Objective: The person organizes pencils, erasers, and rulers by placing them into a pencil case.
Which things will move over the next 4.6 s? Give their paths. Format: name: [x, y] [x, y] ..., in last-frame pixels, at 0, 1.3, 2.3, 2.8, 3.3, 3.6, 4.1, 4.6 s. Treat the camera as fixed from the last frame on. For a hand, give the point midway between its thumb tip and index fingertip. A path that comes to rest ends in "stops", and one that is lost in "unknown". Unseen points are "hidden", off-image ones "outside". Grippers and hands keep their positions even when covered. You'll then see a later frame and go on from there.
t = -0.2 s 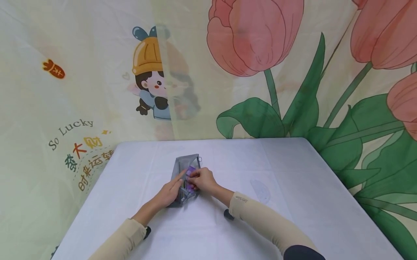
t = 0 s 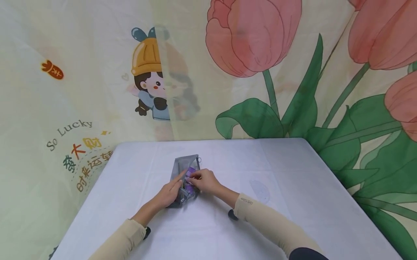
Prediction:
clear plastic protractor: [259, 191] [259, 191] [259, 191] [259, 191] [261, 188] [258, 188] [254, 188] [223, 183]
right hand: [187, 180] [227, 190] [253, 182] [255, 186] [255, 188] [255, 190] [249, 185] [220, 175]

